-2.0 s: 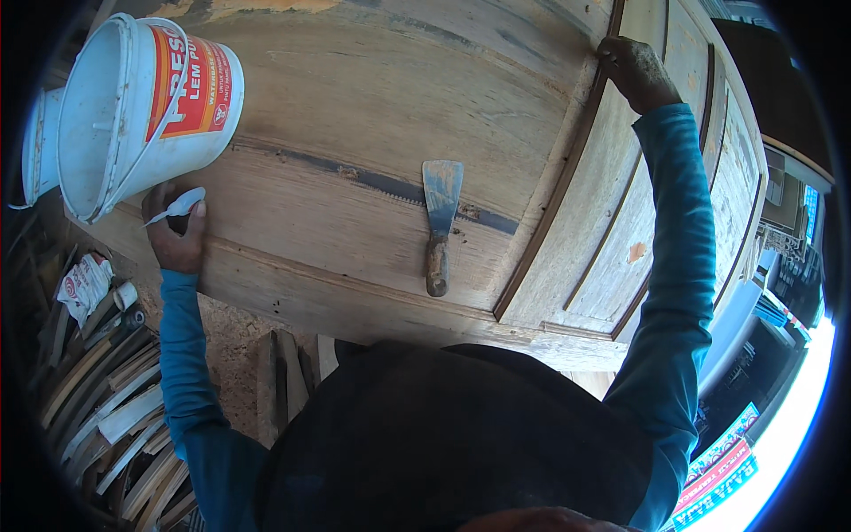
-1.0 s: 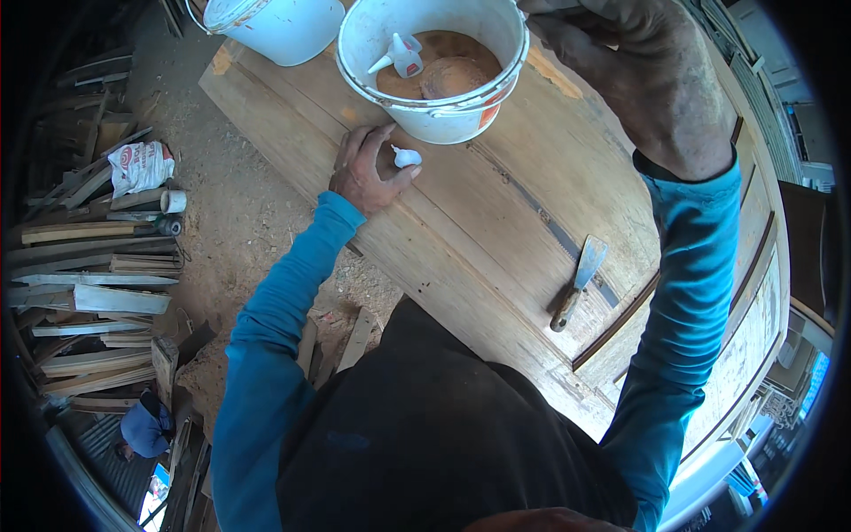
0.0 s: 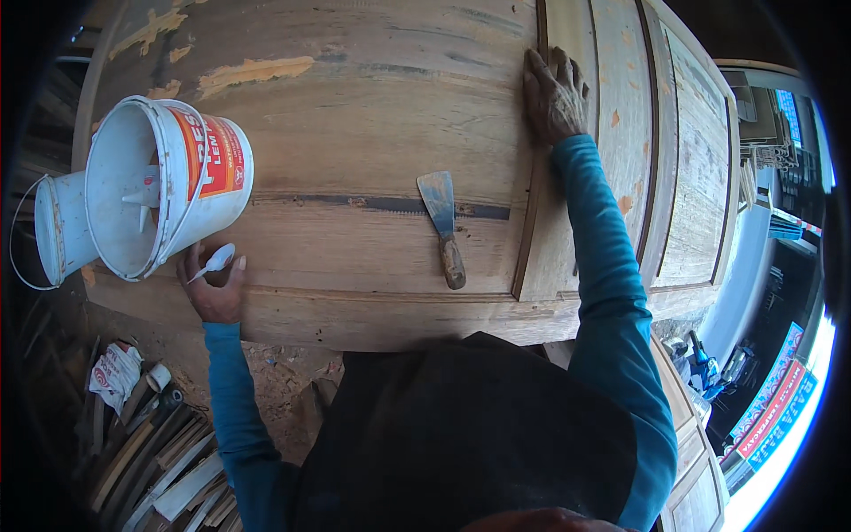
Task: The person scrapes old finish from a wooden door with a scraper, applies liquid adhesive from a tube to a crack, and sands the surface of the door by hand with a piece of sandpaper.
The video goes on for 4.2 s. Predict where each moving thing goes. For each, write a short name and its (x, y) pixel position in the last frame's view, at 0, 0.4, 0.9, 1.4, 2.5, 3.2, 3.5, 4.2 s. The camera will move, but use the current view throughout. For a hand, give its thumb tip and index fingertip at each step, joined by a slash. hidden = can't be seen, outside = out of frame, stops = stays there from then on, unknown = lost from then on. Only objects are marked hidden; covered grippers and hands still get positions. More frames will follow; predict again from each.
right hand: (527, 77)/(535, 50) (533, 68)/(539, 47) (536, 70)/(538, 44) (526, 66)/(530, 42) (531, 64)/(533, 43) (533, 62)/(540, 41) (534, 62)/(541, 41) (528, 65)/(532, 43)

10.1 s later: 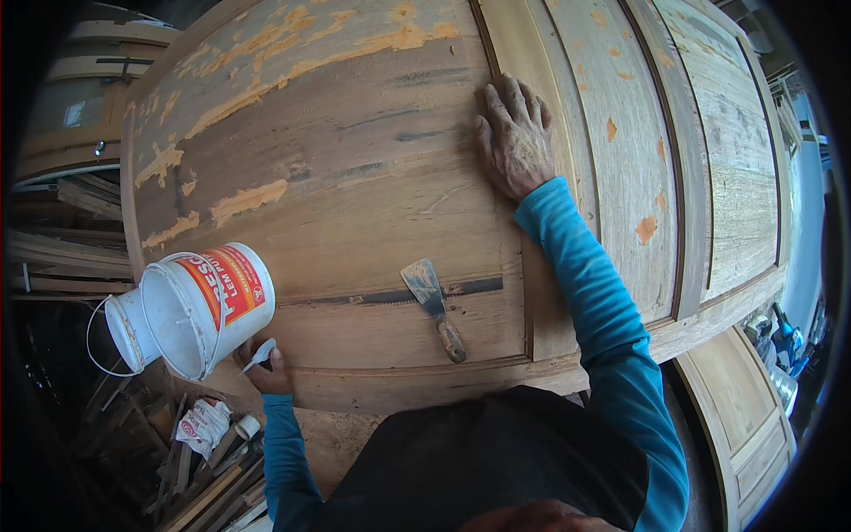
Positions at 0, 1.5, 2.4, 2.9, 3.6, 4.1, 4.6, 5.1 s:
small white glue bottle with thin nozzle: (263, 352) (248, 380) (247, 386) (245, 388) (249, 392) (248, 391) (254, 380) (270, 354)
left hand: (275, 349)/(247, 334) (264, 372)/(239, 359) (262, 375)/(240, 363) (262, 379)/(238, 366) (264, 380)/(245, 367) (264, 382)/(238, 370) (267, 370)/(246, 359) (287, 351)/(258, 340)
right hand: (485, 120)/(494, 89) (516, 131)/(509, 106) (514, 146)/(504, 127) (515, 152)/(505, 132) (505, 152)/(499, 129) (502, 159)/(501, 134) (506, 145)/(504, 128) (514, 118)/(508, 108)

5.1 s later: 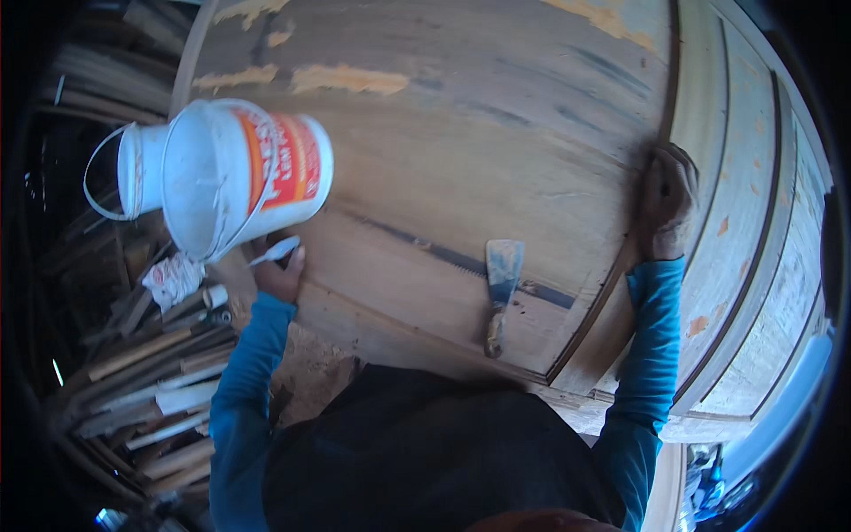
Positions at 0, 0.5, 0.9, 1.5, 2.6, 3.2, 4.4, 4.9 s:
small white glue bottle with thin nozzle: (281, 249) (294, 246) (380, 286) (687, 220) (706, 169) (697, 157) stops
left hand: (300, 253)/(274, 229) (307, 248)/(297, 232) (385, 291)/(387, 268) (384, 245)/(381, 221) (377, 247)/(375, 227) stops
right hand: (659, 161)/(658, 148) (400, 245)/(402, 214) (374, 303)/(378, 265) (680, 219)/(684, 211) (717, 164)/(698, 163) (700, 143)/(689, 157) stops

